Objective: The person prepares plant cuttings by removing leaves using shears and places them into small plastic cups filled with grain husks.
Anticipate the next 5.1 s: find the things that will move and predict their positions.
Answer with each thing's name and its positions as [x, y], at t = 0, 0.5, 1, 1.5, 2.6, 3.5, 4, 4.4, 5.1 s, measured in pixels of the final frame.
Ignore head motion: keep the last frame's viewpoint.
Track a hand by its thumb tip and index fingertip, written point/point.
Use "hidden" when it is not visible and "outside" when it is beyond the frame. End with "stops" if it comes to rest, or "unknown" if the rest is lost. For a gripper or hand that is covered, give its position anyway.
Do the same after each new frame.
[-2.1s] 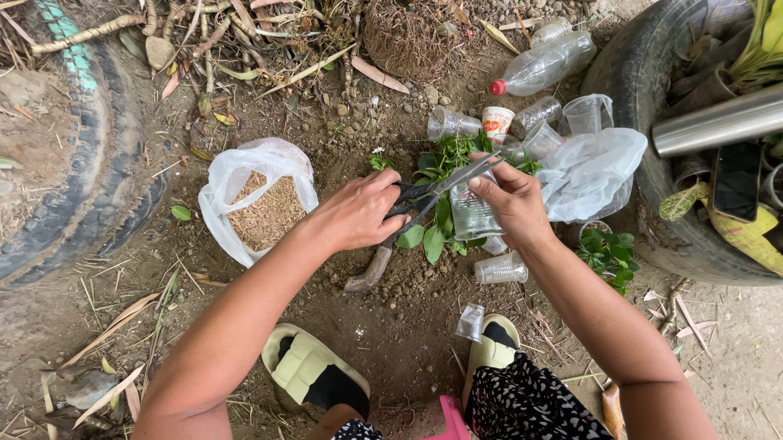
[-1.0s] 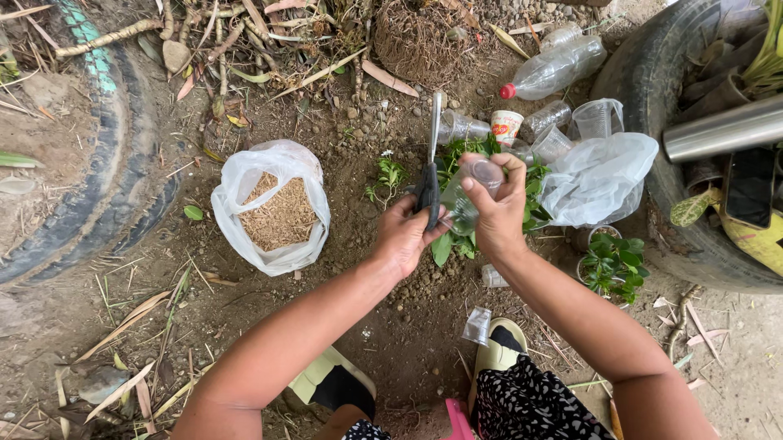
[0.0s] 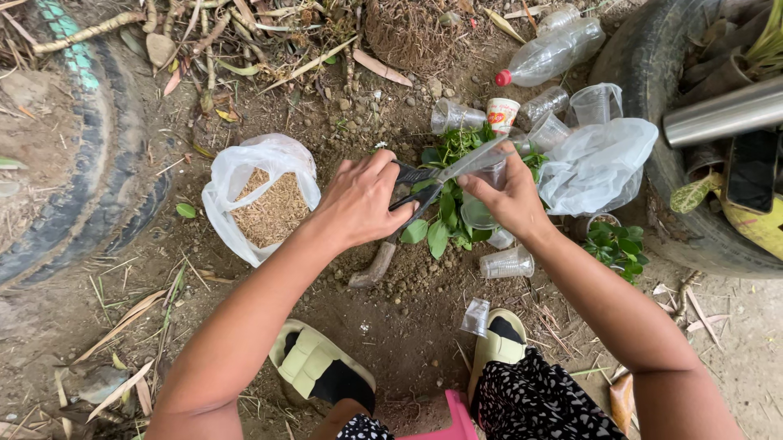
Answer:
black-handled scissors: [440, 178] [443, 188] [443, 190] [441, 191] [443, 187] [397, 164] [392, 157] [396, 152] [436, 188]
clear plastic cup: [485, 193] [486, 200] [486, 201] [484, 201] [475, 196] [467, 177] [458, 186] [463, 188] [476, 189]
left hand: [411, 207]/[389, 179] [408, 214]/[385, 182] [407, 209]/[382, 189] [406, 211]/[382, 191] [411, 213]/[384, 183] [426, 207]/[426, 204] [425, 200]/[425, 199] [418, 192]/[419, 205] [394, 220]/[374, 169]
right hand: [463, 180]/[478, 153] [463, 191]/[477, 166] [465, 193]/[481, 166] [464, 192]/[479, 168] [462, 184]/[475, 165] [464, 159]/[482, 151] [495, 156]/[484, 140] [443, 194]/[449, 159] [456, 191]/[463, 168]

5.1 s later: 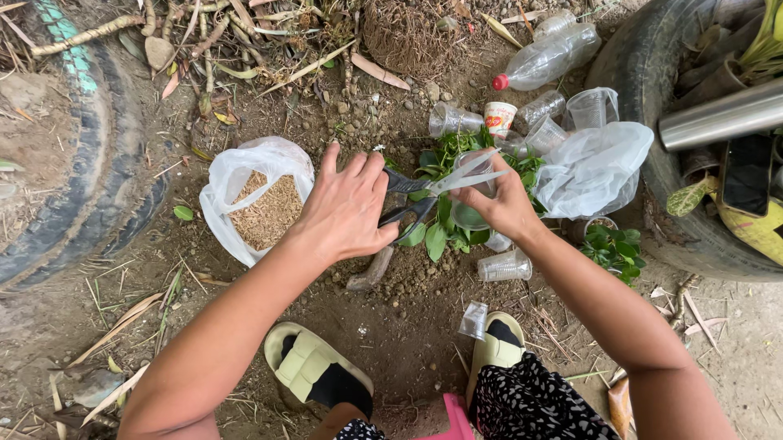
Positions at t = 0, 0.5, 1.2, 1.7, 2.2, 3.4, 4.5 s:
left hand: [393, 221]/[372, 170] [391, 221]/[370, 180] [390, 218]/[372, 183] [392, 220]/[369, 180] [390, 218]/[372, 183] [401, 222]/[379, 191] [408, 230]/[387, 208]

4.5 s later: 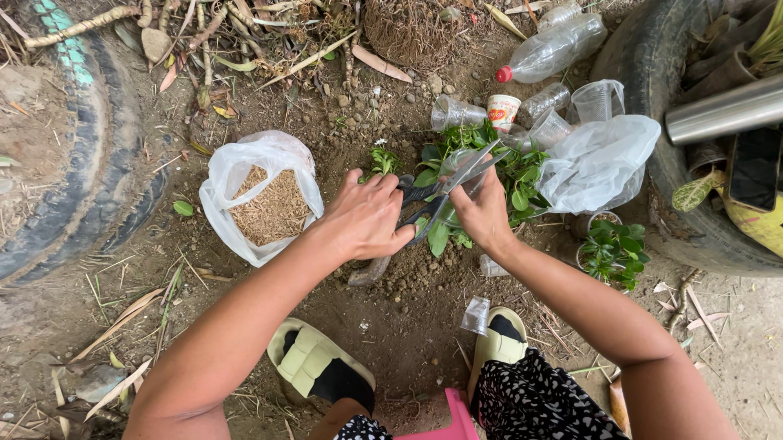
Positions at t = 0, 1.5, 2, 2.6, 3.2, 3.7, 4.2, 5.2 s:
black-handled scissors: [444, 187] [320, 162] stops
clear plastic cup: [462, 186] [389, 191] [379, 195] [332, 193] [338, 203] [350, 203] [356, 203] [345, 202]
left hand: [411, 226]/[389, 203] [383, 201]/[375, 180] [363, 205]/[364, 190] [318, 193]/[318, 192] [326, 203]/[322, 195] [340, 209]/[338, 204] [338, 206]/[338, 199] [332, 204]/[330, 190]
right hand: [450, 180]/[461, 164] [407, 166]/[394, 176] [386, 214]/[389, 177] [351, 253]/[356, 218] [379, 218]/[365, 202] [357, 204]/[352, 185] [372, 219]/[367, 218] [358, 218]/[358, 184]

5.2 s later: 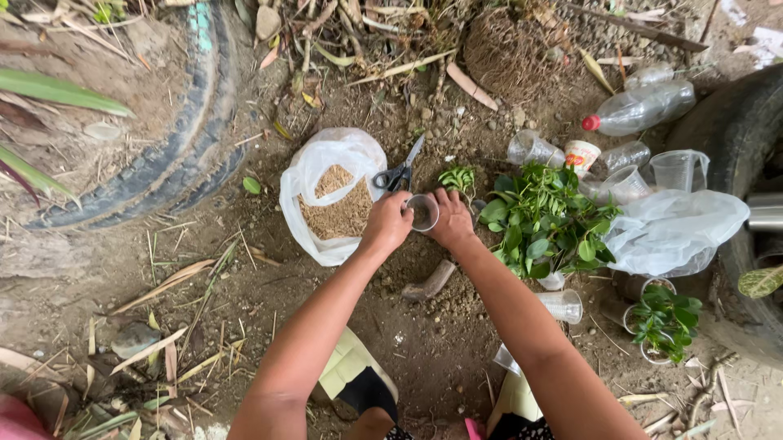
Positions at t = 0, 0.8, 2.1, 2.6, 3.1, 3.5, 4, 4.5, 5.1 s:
left hand: [410, 212]/[409, 198] [414, 216]/[419, 200] [349, 195]/[353, 189] [357, 195]/[359, 187] [423, 201]/[427, 199] [411, 204]/[411, 198] [408, 203]/[406, 201] [404, 203]/[403, 201] [408, 206]/[410, 203]
right hand: [420, 229]/[428, 196] [437, 210]/[429, 195] [438, 208]/[436, 197] [438, 207]/[436, 197] [435, 203]/[433, 195] [438, 205]/[436, 196] [438, 208]/[435, 197] [415, 192]/[419, 167] [446, 193]/[436, 183]

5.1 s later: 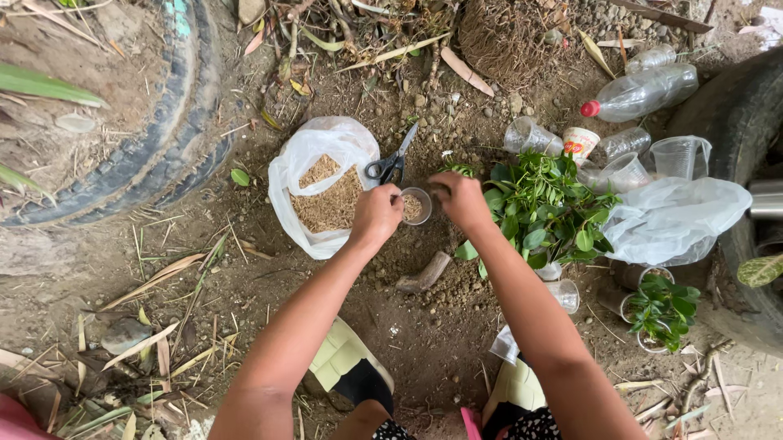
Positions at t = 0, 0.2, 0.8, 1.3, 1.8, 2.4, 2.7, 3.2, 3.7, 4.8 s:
left hand: [399, 203]/[401, 200] [402, 203]/[406, 198] [396, 205]/[403, 200] [398, 210]/[402, 202] [402, 214]/[400, 202] [392, 217]/[396, 198] [391, 212]/[396, 198] [344, 214]/[349, 201] [335, 196]/[331, 183] [402, 207]/[399, 192]
right hand: [439, 189]/[429, 179] [437, 199]/[431, 183] [433, 203]/[427, 189] [412, 225]/[418, 218] [430, 186]/[429, 181] [403, 215]/[400, 206] [417, 187]/[428, 169] [427, 201]/[426, 200] [427, 202]/[424, 200] [428, 206]/[424, 189]

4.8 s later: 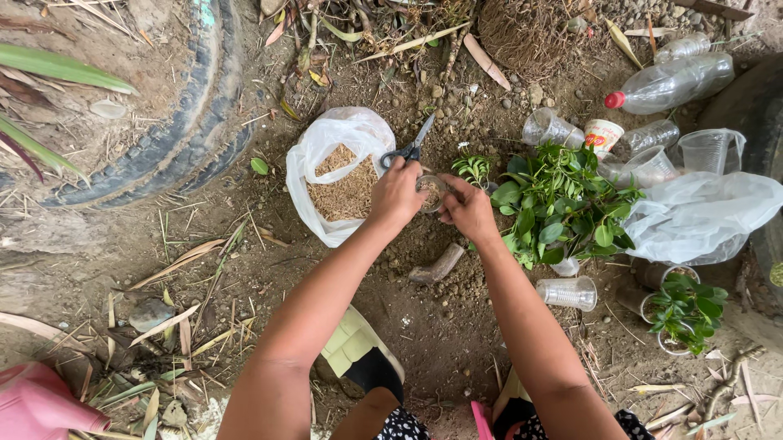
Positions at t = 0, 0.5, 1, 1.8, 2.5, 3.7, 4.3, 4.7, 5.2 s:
left hand: [418, 194]/[415, 179] [398, 188]/[402, 192] [406, 189]/[409, 185] [408, 196]/[413, 187] [409, 186]/[409, 194] [420, 190]/[416, 182] [422, 185]/[416, 179] [416, 189]/[411, 184] [416, 186]/[413, 187]
right hand: [444, 194]/[440, 177] [450, 177]/[446, 170] [438, 214]/[435, 185] [430, 196]/[424, 175] [444, 191]/[445, 180] [446, 199]/[443, 184] [454, 196]/[451, 190] [449, 204]/[444, 202] [439, 215]/[437, 205]

